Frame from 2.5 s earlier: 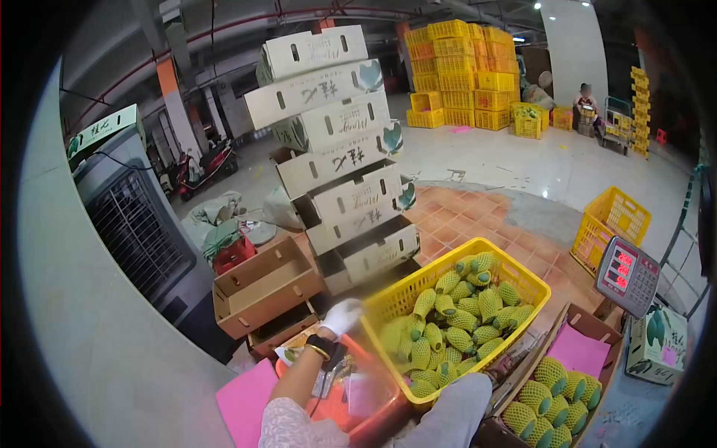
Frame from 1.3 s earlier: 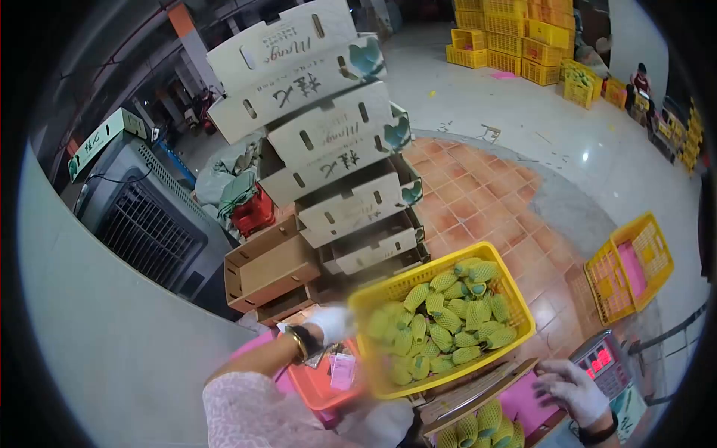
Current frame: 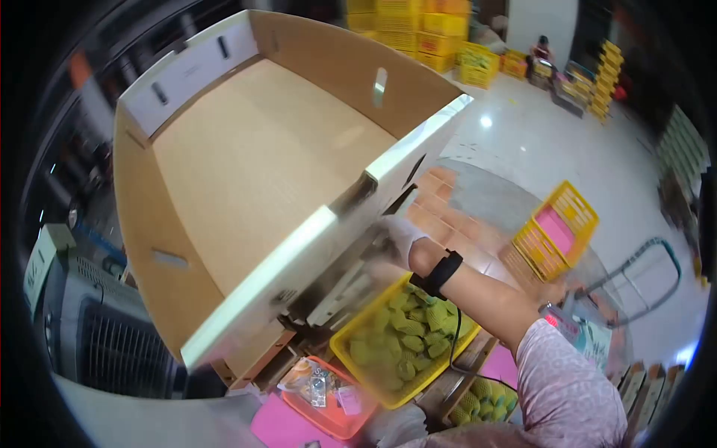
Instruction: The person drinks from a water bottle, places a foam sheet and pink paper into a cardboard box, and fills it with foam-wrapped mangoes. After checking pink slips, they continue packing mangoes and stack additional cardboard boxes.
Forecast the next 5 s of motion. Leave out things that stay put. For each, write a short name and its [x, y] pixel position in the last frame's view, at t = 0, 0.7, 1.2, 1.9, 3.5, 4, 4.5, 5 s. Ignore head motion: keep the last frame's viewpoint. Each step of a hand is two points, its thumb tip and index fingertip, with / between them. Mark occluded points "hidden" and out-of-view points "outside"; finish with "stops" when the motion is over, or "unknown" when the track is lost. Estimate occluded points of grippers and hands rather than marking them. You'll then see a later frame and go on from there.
stack of empty cardboard mango boxes: [269, 179] [612, 395] hidden hidden outside stops
left hand: [317, 444]/[317, 445] outside/[321, 401] [572, 401]/[556, 389] [520, 429]/[505, 420] outside outside [411, 442]/[399, 444] [395, 440]/[388, 441]
right hand: [367, 228]/[369, 229] outside/[570, 442] unknown

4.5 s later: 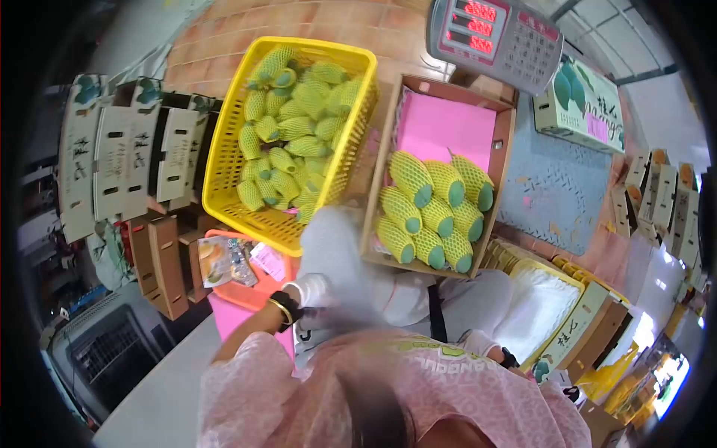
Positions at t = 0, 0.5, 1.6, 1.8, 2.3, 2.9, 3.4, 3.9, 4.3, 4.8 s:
mango in yellow foam net: [250, 141] [250, 141] [248, 137] [243, 148] [359, 254] [471, 180] [476, 146] [478, 150] [475, 146] [483, 156]
left hand: [340, 304]/[324, 313] [342, 297]/[333, 302] [259, 143]/[240, 146] [243, 153]/[241, 151] [355, 256]/[380, 236] [386, 169]/[379, 145] [383, 167]/[379, 146] [388, 164]/[384, 149] [287, 139]/[284, 130] [338, 153]/[342, 132]
right hand: [452, 349]/[461, 346] [429, 332]/[436, 335] [470, 243]/[466, 244] [469, 233]/[468, 233] [375, 278]/[350, 241] [472, 179]/[462, 164] [476, 158]/[477, 132] [469, 158]/[478, 137] [468, 149]/[481, 129] [505, 194]/[514, 181]

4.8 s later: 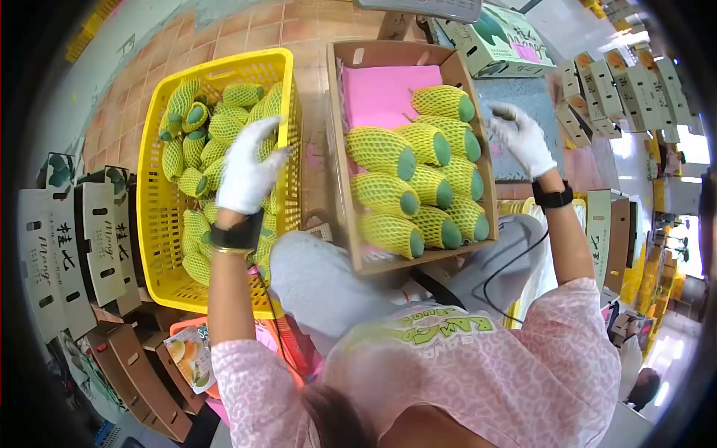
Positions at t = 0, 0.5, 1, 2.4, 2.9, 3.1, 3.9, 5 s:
mango in yellow foam net: hidden hidden [170, 201] [402, 101] [404, 106] [401, 109] [421, 109] [421, 109]
mango in yellow foam net: [183, 99] [183, 99] [183, 99] [183, 99] [182, 96] [185, 98] [403, 95] [382, 109]
left hand: [281, 151]/[278, 120] [405, 163]/[410, 156] [184, 176]/[176, 181] [222, 187]/[213, 181] [193, 98]/[157, 94] [194, 102]/[166, 101] [402, 116]/[417, 73] [377, 122]/[393, 94]
right hand: [493, 123]/[494, 108] [431, 165]/[423, 129] [498, 155]/[500, 131] [405, 116]/[392, 87] [404, 129]/[395, 89] [400, 128]/[394, 90] [499, 104]/[508, 86] [527, 232]/[534, 211]

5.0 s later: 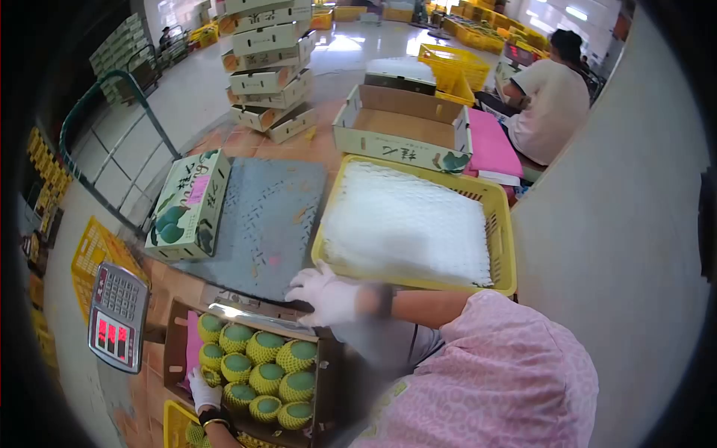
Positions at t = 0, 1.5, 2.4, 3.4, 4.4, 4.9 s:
bunch of pink label slips: hidden outside outside [317, 313] [337, 327] [340, 327]
left hand: [218, 385]/[200, 367] outside outside [308, 343]/[302, 335] [330, 340]/[324, 340] [338, 339]/[330, 346]
right hand: [304, 322]/[293, 299] [325, 296]/[319, 284] [349, 430]/[322, 415] [345, 296]/[337, 281] [359, 312]/[352, 298] [365, 301]/[356, 289]

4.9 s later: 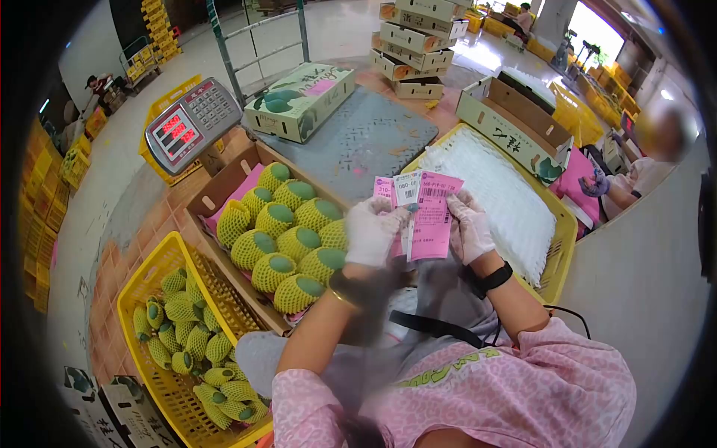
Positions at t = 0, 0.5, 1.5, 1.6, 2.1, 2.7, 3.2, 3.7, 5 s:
mango in yellow foam net: [233, 223] [233, 223] [233, 223] [233, 223] [233, 223] [233, 223] [233, 223] [212, 207] [246, 251]
bunch of pink label slips: [412, 213] [395, 206] [317, 202] [290, 232] outside outside stops
left hand: [413, 208]/[402, 211] [388, 203]/[384, 201] [304, 200]/[297, 190] [282, 223]/[267, 210] outside [210, 420]/[191, 410] [174, 305]/[166, 300] [170, 240]/[167, 238] [199, 233]/[197, 232]
right hand: [449, 196]/[445, 187] [489, 177]/[490, 169] [558, 174]/[553, 172] [542, 152]/[537, 151] [362, 171]/[351, 172] [376, 204]/[372, 199] [254, 209]/[245, 193] [212, 224]/[208, 204] [210, 213]/[217, 218]

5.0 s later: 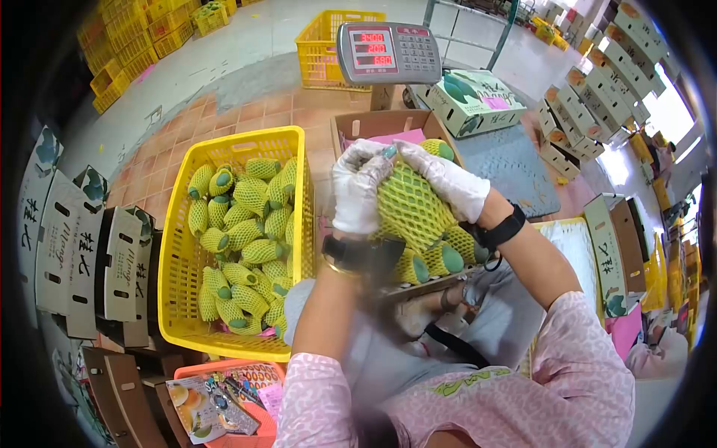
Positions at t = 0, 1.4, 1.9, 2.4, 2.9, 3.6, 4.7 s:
mango in yellow foam net: [411, 204] [361, 156] [371, 170] stops
mango in yellow foam net: [240, 274] hidden [236, 271] [227, 263] [314, 183] [435, 185] [497, 243]
left hand: [388, 156]/[386, 154] [191, 176]/[200, 170] [232, 280]/[225, 267] [229, 266]/[226, 257] [285, 171]/[297, 153] [447, 190]/[441, 175] [475, 241]/[462, 208]
right hand: [408, 148]/[391, 153] [357, 168]/[350, 147] [361, 185]/[353, 158] [361, 182]/[352, 157] [351, 237]/[332, 162] [454, 233]/[471, 215] [506, 229]/[504, 211]

